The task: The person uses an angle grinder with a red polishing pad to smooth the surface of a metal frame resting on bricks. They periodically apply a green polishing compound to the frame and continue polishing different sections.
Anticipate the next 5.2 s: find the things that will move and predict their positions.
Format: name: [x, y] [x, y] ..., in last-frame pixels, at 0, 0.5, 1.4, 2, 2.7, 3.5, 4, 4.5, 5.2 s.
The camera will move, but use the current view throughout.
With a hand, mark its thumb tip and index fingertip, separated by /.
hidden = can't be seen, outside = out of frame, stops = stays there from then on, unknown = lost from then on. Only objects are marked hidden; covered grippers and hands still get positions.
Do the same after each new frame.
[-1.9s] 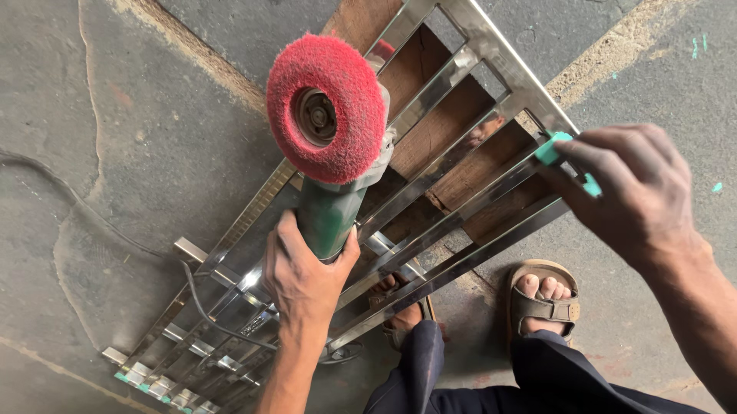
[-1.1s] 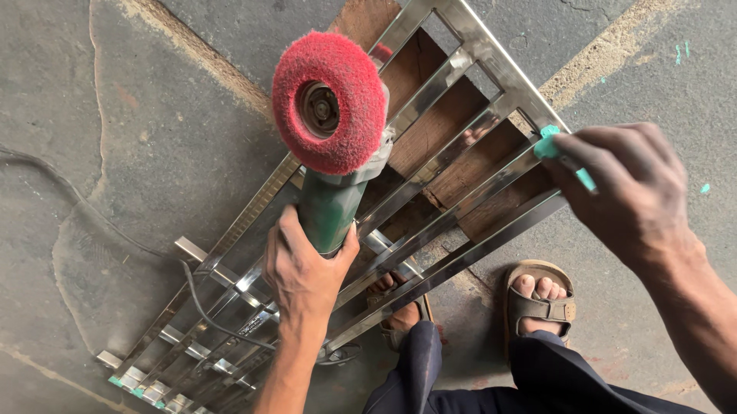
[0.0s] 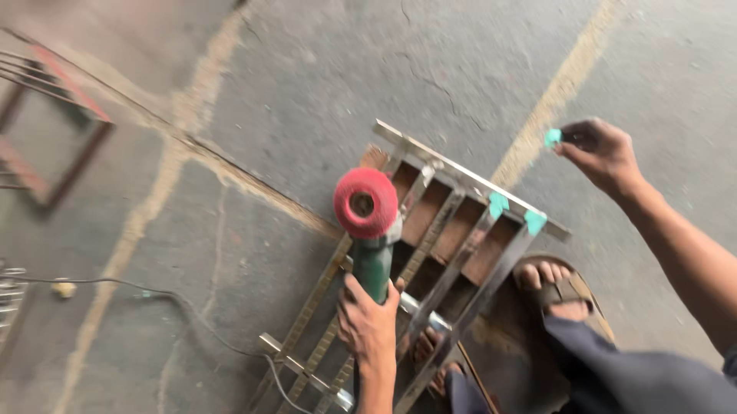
green angle grinder with red pad: [372, 244] [337, 247] [663, 240] [548, 192] [516, 214] [523, 211] [513, 217] [517, 228] [513, 225]
left hand: [386, 280]/[347, 274] [354, 278]/[313, 269] [612, 387]/[618, 311] [572, 337]/[585, 277] [572, 319]/[558, 248] [574, 294]/[562, 239] [548, 305]/[568, 277] [544, 320]/[563, 284] [526, 312]/[548, 271]
right hand: [557, 145]/[562, 130] [612, 135]/[681, 96] [667, 279]/[615, 227] [528, 208]/[534, 206] [504, 253]/[533, 231] [500, 247]/[535, 218] [515, 249]/[528, 228] [514, 260]/[532, 246] [510, 256]/[527, 249]

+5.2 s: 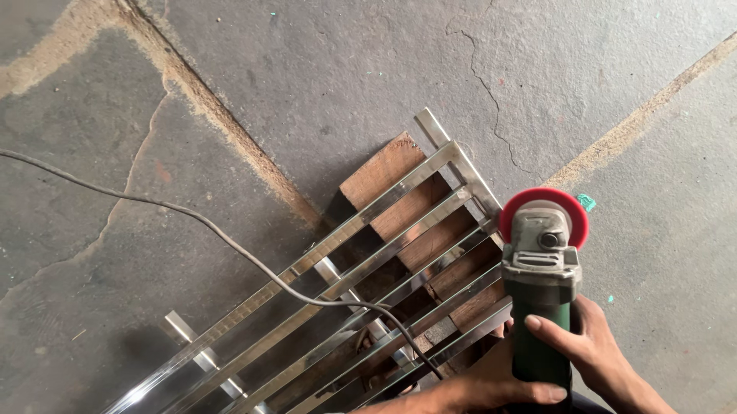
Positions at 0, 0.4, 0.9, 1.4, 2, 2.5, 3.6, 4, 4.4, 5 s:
green angle grinder with red pad: [541, 290] [532, 289] [497, 307] [478, 296] [486, 289] [478, 291] [474, 285] [477, 285] [475, 286] [479, 278]
left hand: [554, 393]/[551, 342] [554, 387]/[544, 333] [521, 407]/[517, 364] [522, 406]/[501, 359] [528, 394]/[495, 352] [516, 389]/[485, 348] [495, 385]/[476, 355] [503, 384]/[473, 356] [492, 382]/[476, 368] [483, 372]/[472, 375]
right hand: [532, 320]/[527, 307] [525, 313]/[525, 299] [511, 336]/[489, 299] [490, 318]/[453, 289] [508, 306]/[455, 291] [507, 305]/[452, 291] [504, 302]/[454, 291] [504, 304]/[457, 289] [500, 299]/[455, 292] [511, 293]/[458, 284]

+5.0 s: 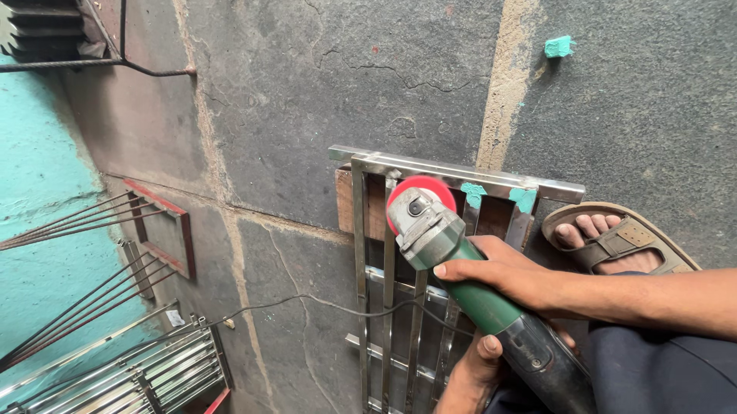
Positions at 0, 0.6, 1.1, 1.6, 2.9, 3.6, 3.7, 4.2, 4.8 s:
left hand: [485, 345]/[553, 330] [497, 356]/[549, 316] [489, 353]/[528, 301] [487, 356]/[528, 301] [484, 366]/[544, 324] [483, 364]/[543, 322] [481, 356]/[532, 319] [490, 362]/[537, 317] [486, 361]/[538, 324]

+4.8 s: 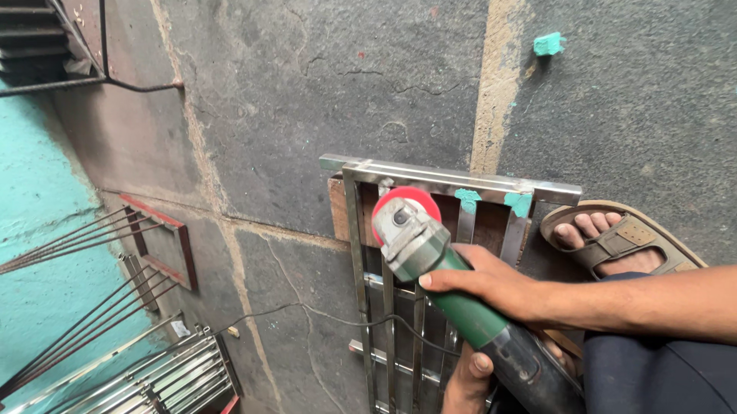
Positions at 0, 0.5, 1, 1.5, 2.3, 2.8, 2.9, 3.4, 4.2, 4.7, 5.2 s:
green angle grinder with red pad: [435, 265] [441, 258] [438, 263] [439, 261] [428, 259] [437, 265] [437, 265] [442, 259] [513, 222] [572, 193] [551, 180]
left hand: [480, 364]/[533, 324] [486, 363]/[528, 307] [484, 366]/[529, 320] [485, 362]/[527, 310] [474, 360]/[514, 312] [481, 360]/[515, 311] [485, 358]/[515, 310] [490, 359]/[524, 308] [557, 341]/[594, 291] [657, 320]/[671, 221] [646, 298]/[678, 223]
right hand: [430, 281]/[425, 276] [437, 278]/[431, 266] [432, 282]/[428, 274] [434, 280]/[429, 268] [424, 277]/[421, 271] [429, 283]/[431, 274] [431, 282]/[430, 271] [438, 277]/[434, 269] [500, 237]/[499, 230] [558, 239]/[566, 205] [544, 233]/[571, 191]

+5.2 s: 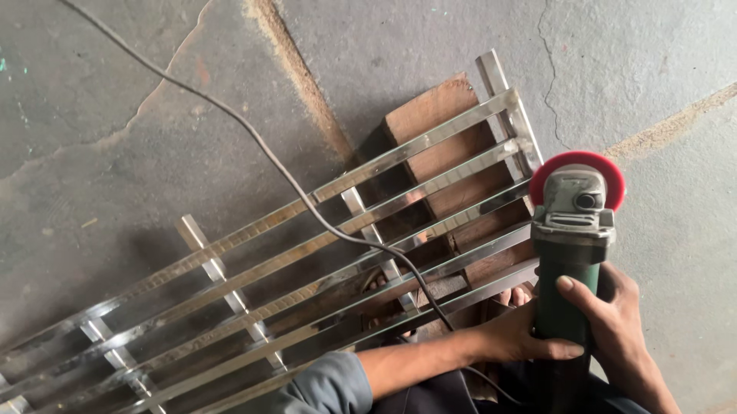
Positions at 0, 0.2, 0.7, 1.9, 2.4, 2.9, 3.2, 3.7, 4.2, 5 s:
green angle grinder with red pad: [571, 255] [573, 253] [574, 258] [574, 258] [573, 260] [564, 264] [579, 248] [624, 265] [603, 263] [494, 254]
left hand: [575, 353]/[575, 321] [575, 352]/[574, 321] [576, 354]/[576, 320] [575, 354]/[576, 319] [566, 359]/[568, 327] [562, 359]/[564, 323] [565, 342]/[570, 316] [534, 361]/[543, 369] [532, 379]/[532, 366] [506, 342]/[493, 324]
right hand: [565, 283]/[561, 267] [568, 284]/[564, 269] [567, 287]/[562, 271] [566, 285]/[567, 275] [564, 289]/[563, 277] [555, 295]/[558, 279] [580, 275]/[570, 264] [658, 298]/[586, 253] [634, 306]/[566, 258] [528, 287]/[479, 237]

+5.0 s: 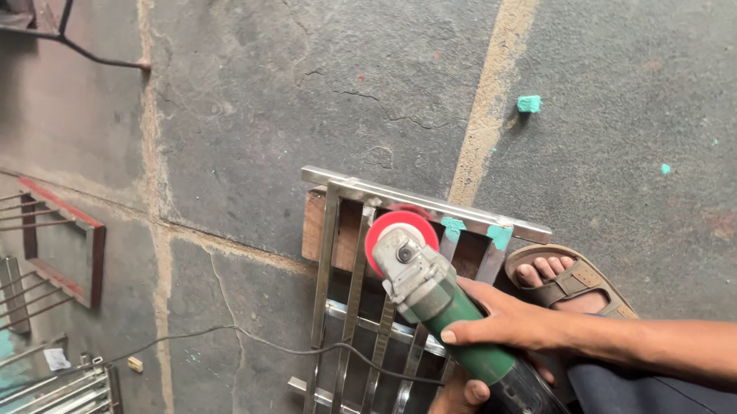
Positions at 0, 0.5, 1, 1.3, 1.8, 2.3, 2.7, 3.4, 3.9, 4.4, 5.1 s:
green angle grinder with red pad: [438, 305] [436, 298] [433, 296] [432, 286] [425, 312] [266, 334] [280, 355] [298, 345] [305, 342] stops
green polishing compound block: [529, 105] [529, 105] [529, 105] [529, 105] [529, 105] [529, 105] [529, 110] [509, 122] [469, 150] [459, 157] [398, 218]
left hand: [482, 388]/[524, 347] [474, 380]/[521, 345] [461, 379]/[510, 337] [459, 369]/[499, 329] [461, 378]/[466, 327] [321, 361]/[290, 344] [325, 361]/[285, 375] [339, 358]/[299, 377] [341, 355]/[297, 376] [344, 350]/[303, 374] [342, 350]/[302, 371]
right hand: [449, 336]/[424, 295] [446, 319]/[423, 288] [440, 316]/[423, 290] [437, 306]/[424, 301] [433, 354]/[434, 309] [535, 159]/[546, 113] [524, 131]/[539, 86] [525, 120]/[501, 120] [477, 150]/[473, 141] [472, 154]/[460, 157] [422, 225]/[406, 210]

